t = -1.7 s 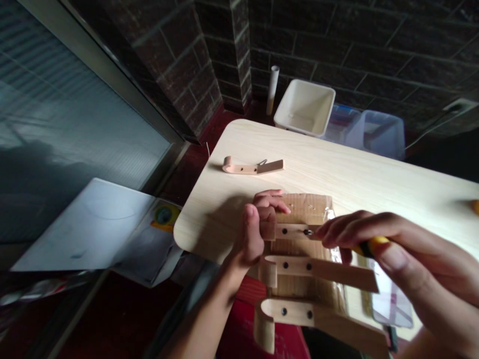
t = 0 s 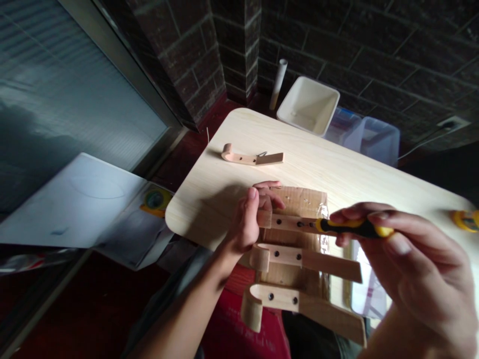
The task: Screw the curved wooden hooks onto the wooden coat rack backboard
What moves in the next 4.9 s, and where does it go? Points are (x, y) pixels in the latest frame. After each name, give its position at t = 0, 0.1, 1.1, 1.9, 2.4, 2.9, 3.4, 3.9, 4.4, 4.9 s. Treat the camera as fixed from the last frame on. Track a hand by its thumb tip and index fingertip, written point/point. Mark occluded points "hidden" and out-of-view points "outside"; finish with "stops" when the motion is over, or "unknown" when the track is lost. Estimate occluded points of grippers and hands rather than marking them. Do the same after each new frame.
left hand: (249, 191)/(270, 221) (250, 190)/(269, 221) (254, 188)/(275, 213) (255, 187)/(271, 217) stops

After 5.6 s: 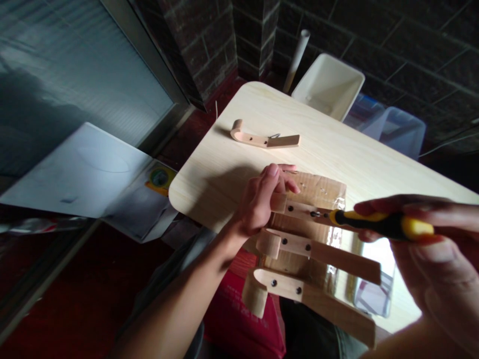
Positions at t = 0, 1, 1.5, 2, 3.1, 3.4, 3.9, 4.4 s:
yellow and black screwdriver: (372, 222) (379, 217) (369, 222) (360, 226) (355, 221) (356, 217) (351, 219) (343, 221)
left hand: (272, 164)/(285, 201) (273, 163)/(289, 202) (277, 162)/(287, 204) (283, 162)/(297, 196) (289, 165)/(301, 198) (285, 168)/(303, 193) (286, 167)/(301, 202) (284, 168)/(302, 201)
right hand: (401, 237)/(414, 217) (407, 238)/(424, 212) unknown

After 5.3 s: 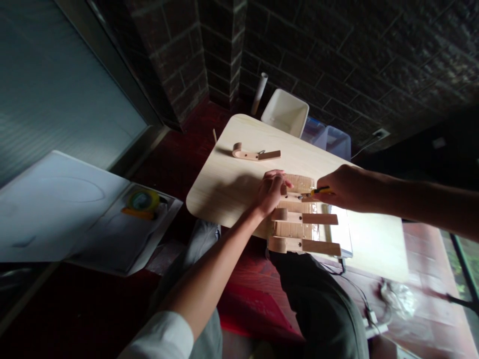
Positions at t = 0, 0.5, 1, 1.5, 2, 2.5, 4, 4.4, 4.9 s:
yellow and black screwdriver: (320, 190) (324, 191) (323, 189) (322, 193) (344, 184) (336, 183) (348, 186) (345, 182) (349, 180)
left hand: (279, 172)/(292, 188) (280, 171)/(291, 189) (280, 171)/(291, 188) (310, 187)/(311, 178) (332, 192)/(329, 184) (332, 192)/(342, 174) (359, 164)/(343, 184) (358, 164)/(344, 179) (365, 161)/(341, 184)
right hand: (316, 195)/(325, 199) (328, 194)/(326, 192) (322, 194)/(321, 192) (332, 172)/(316, 170) (377, 170)/(344, 148) (358, 198)/(337, 191) (315, 196)/(318, 179) stops

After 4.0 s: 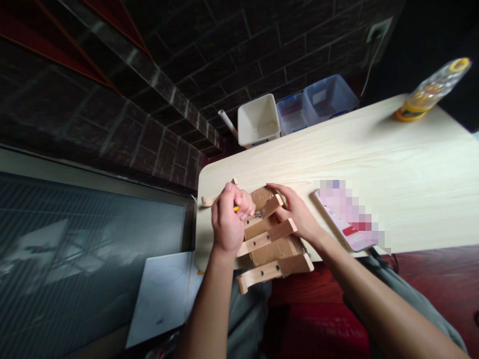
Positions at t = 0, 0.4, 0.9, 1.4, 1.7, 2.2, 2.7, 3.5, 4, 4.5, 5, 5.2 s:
yellow and black screwdriver: (239, 209) (240, 203) (240, 200) (238, 199) (244, 200) (250, 199) (249, 207) (248, 212) (247, 208) stops
left hand: (234, 181)/(240, 206) (242, 176)/(242, 198) (240, 171)/(241, 207) (234, 170)/(239, 204) (239, 173)/(243, 198) (242, 183)/(244, 190) (249, 211)/(246, 206) (248, 218)/(249, 214) (246, 207)/(246, 205) (252, 211)/(244, 214) (254, 214)/(254, 211) (258, 208)/(242, 211)

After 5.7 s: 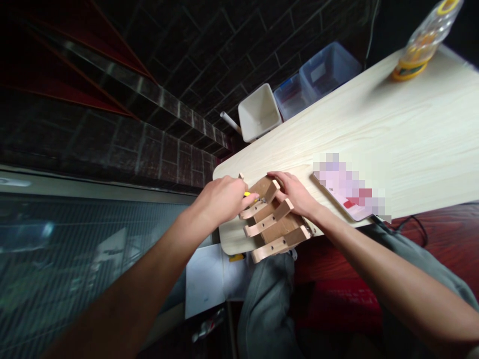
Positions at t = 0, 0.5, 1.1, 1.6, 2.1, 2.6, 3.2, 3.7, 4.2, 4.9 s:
left hand: (255, 195)/(241, 200) (254, 200)/(248, 198) (255, 191)/(245, 197) (256, 197)/(248, 198) (257, 200)/(255, 195) (256, 191)/(249, 192) (257, 195)/(249, 195) (255, 200)/(252, 197) (258, 190)/(249, 194) (260, 193)/(244, 200)

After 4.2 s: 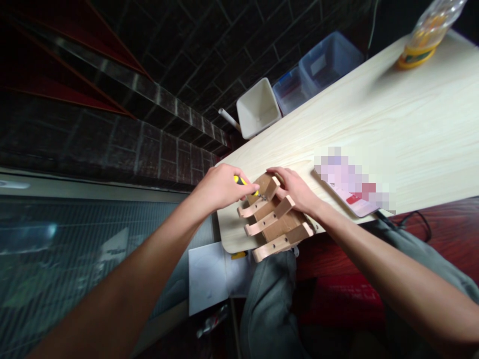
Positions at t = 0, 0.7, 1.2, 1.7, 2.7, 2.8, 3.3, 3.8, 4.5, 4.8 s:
yellow and black screwdriver: (244, 183) (247, 187) (251, 188) (249, 190) (245, 185) (248, 190) (248, 190) (244, 189) (248, 193) (248, 191)
left hand: (258, 187)/(249, 191) (260, 190)/(244, 198) (262, 197)/(250, 198) (254, 197)/(249, 196) (257, 185)/(246, 193) (257, 185)/(243, 196) (260, 187)/(240, 198) (255, 194)/(240, 197) (252, 199)/(247, 196) (251, 198)/(247, 195)

